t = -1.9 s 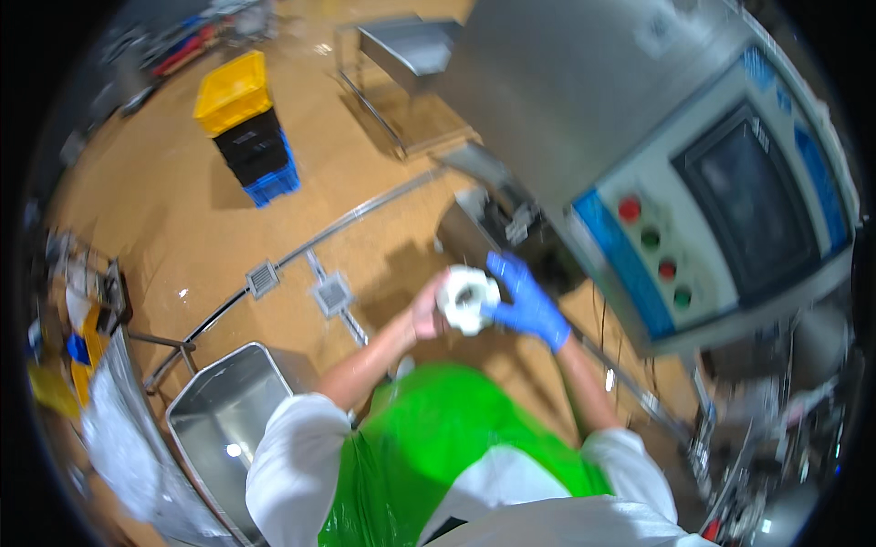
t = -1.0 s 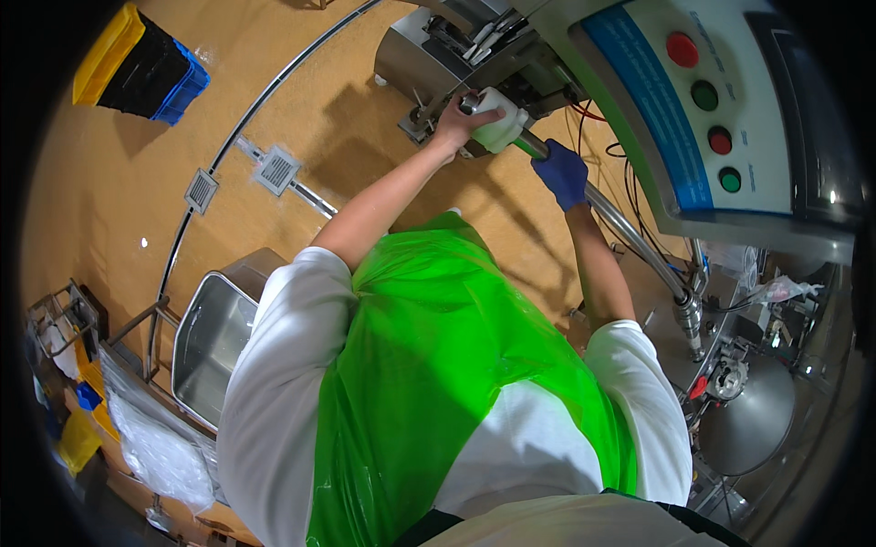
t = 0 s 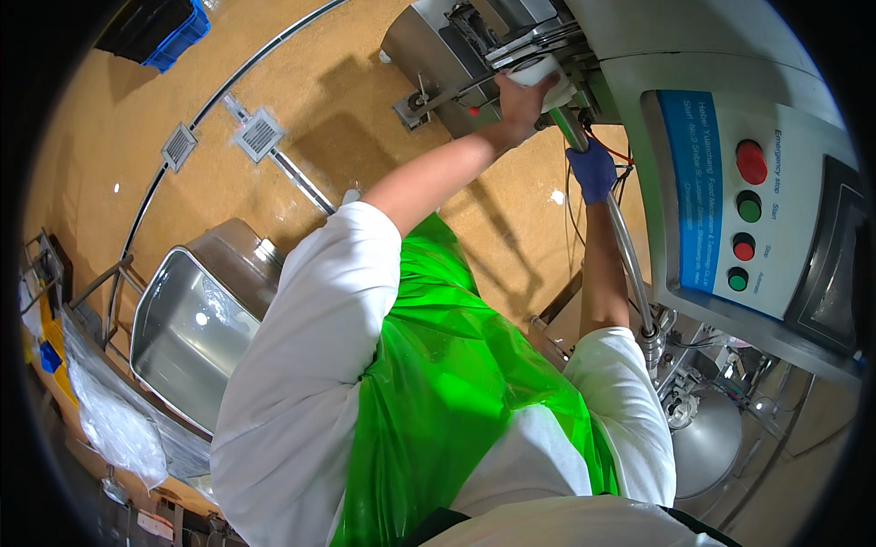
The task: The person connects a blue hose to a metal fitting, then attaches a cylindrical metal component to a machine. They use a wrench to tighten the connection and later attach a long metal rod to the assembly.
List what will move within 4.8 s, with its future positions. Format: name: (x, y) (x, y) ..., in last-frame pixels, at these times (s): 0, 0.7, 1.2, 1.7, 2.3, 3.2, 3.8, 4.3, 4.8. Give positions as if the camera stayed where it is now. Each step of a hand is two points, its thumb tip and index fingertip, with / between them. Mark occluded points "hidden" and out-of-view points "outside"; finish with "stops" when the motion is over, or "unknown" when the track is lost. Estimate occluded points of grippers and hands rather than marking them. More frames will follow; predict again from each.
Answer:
white plastic collar: (542, 82) (558, 76) (559, 73) (568, 69) hidden hidden hidden hidden hidden
long steel tube: (612, 208) (622, 209) (625, 208) (628, 201) (676, 303) (613, 211) (648, 277) (645, 280) (641, 272)
left hand: (558, 77)/(510, 69) (572, 73)/(535, 67) (572, 71)/(533, 66) (568, 85)/(533, 81) (424, 155)/(424, 155) (625, 270)/(632, 262) (624, 265)/(634, 247) (629, 265)/(631, 252) (629, 267)/(631, 254)
right hand: (572, 150)/(579, 150) (578, 138)/(588, 135) (579, 138)/(588, 135) (586, 128)/(597, 124) (588, 163)/(609, 157) (642, 327)/(641, 310) (650, 315)/(646, 311) (653, 316)/(643, 307) (652, 323)/(648, 316)

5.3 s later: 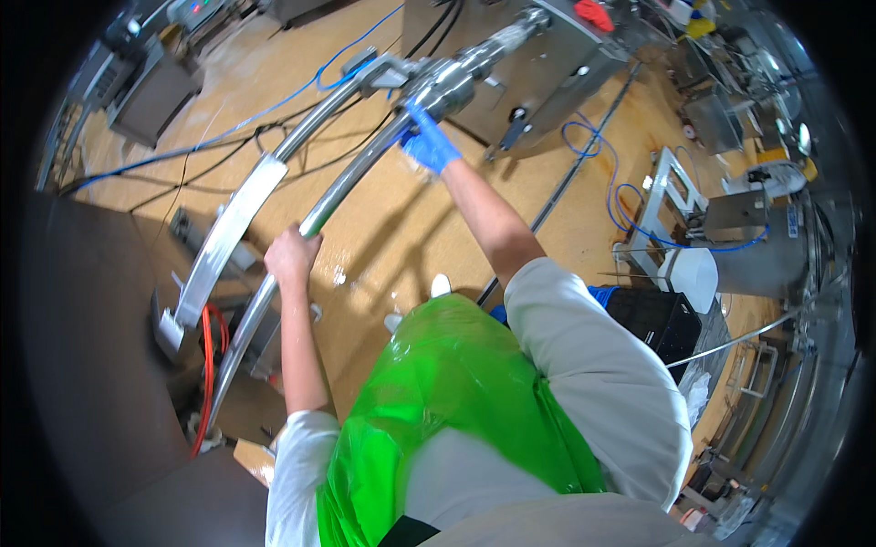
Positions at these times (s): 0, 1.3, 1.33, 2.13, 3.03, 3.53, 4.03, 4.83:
long steel tube: (313, 223) (311, 226) (309, 242) stops
steel hook wrench: hidden (626, 68) (618, 69) (486, 103) (466, 124) (459, 137) (459, 144) (461, 152)
left hand: (315, 236)/(299, 235) (307, 246)/(293, 245) (306, 254)/(291, 253) (313, 241)/(299, 242) stops
right hand: (415, 104)/(405, 109) (631, 57)/(633, 66) (628, 58)/(630, 67) (554, 132)/(537, 118) (526, 136)/(504, 125) (520, 164)/(505, 150) (516, 178)/(501, 162) (511, 188)/(501, 171)

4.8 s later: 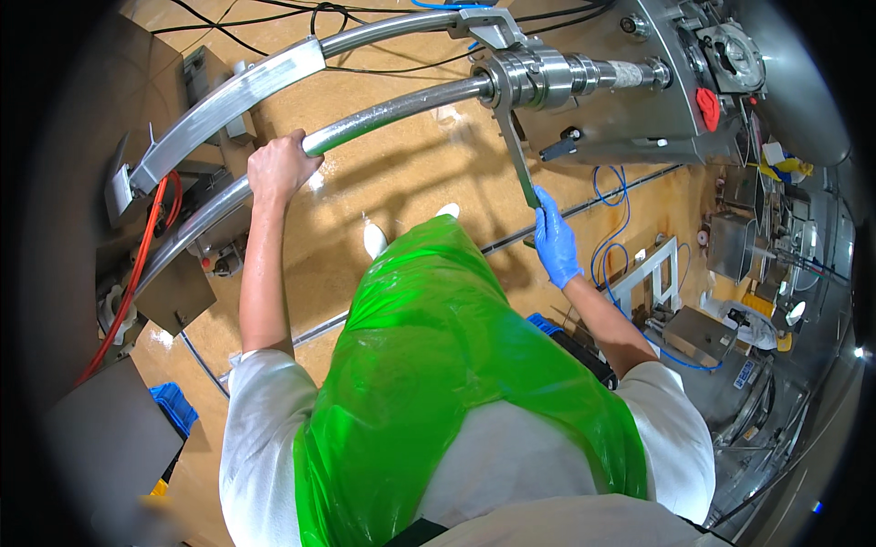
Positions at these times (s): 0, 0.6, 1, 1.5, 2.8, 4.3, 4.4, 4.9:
right hand: (539, 212)/(540, 190) (537, 210)/(536, 193) (531, 209)/(533, 193) (549, 210)/(549, 197) (523, 206)/(524, 191) (521, 201)/(523, 189) (522, 201)/(525, 188) (532, 205)/(533, 191)

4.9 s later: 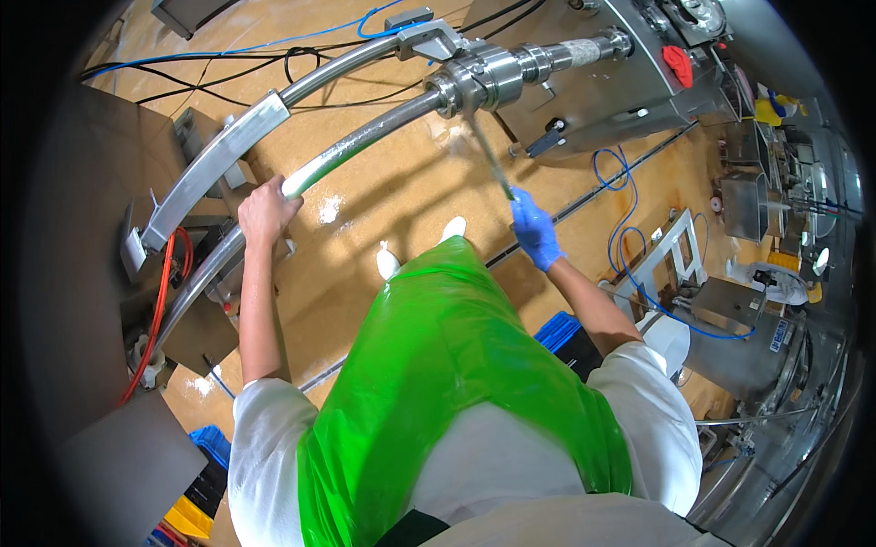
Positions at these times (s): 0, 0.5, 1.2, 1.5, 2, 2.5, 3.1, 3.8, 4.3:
white plastic collar: (145, 360) (145, 360) (145, 360) (145, 360) (145, 360) (145, 360) (145, 360) (149, 360) (177, 398)
long steel tube: (292, 187) (284, 183) (251, 203) (251, 203) (251, 203) (251, 203) (237, 189) (222, 174) (254, 222)
steel hook wrench: (487, 148) (700, 134) (671, 111) (660, 103) hidden hidden hidden hidden hidden
left hand: (294, 198)/(282, 190) (294, 200)/(261, 168) (381, 266)/(359, 243) (401, 281)/(377, 262) (378, 334)/(353, 329) (330, 405)/(320, 410) (233, 404)/(233, 400) (156, 370)/(174, 350) (172, 396)/(173, 382)
right hand: (516, 204)/(515, 191) (683, 161)/(680, 159) (682, 103)/(676, 102) (677, 95)/(678, 98) (570, 67)/(564, 56) (283, 326)/(267, 323) (169, 311)/(155, 295) (177, 312)/(163, 292) (201, 356)/(189, 343)

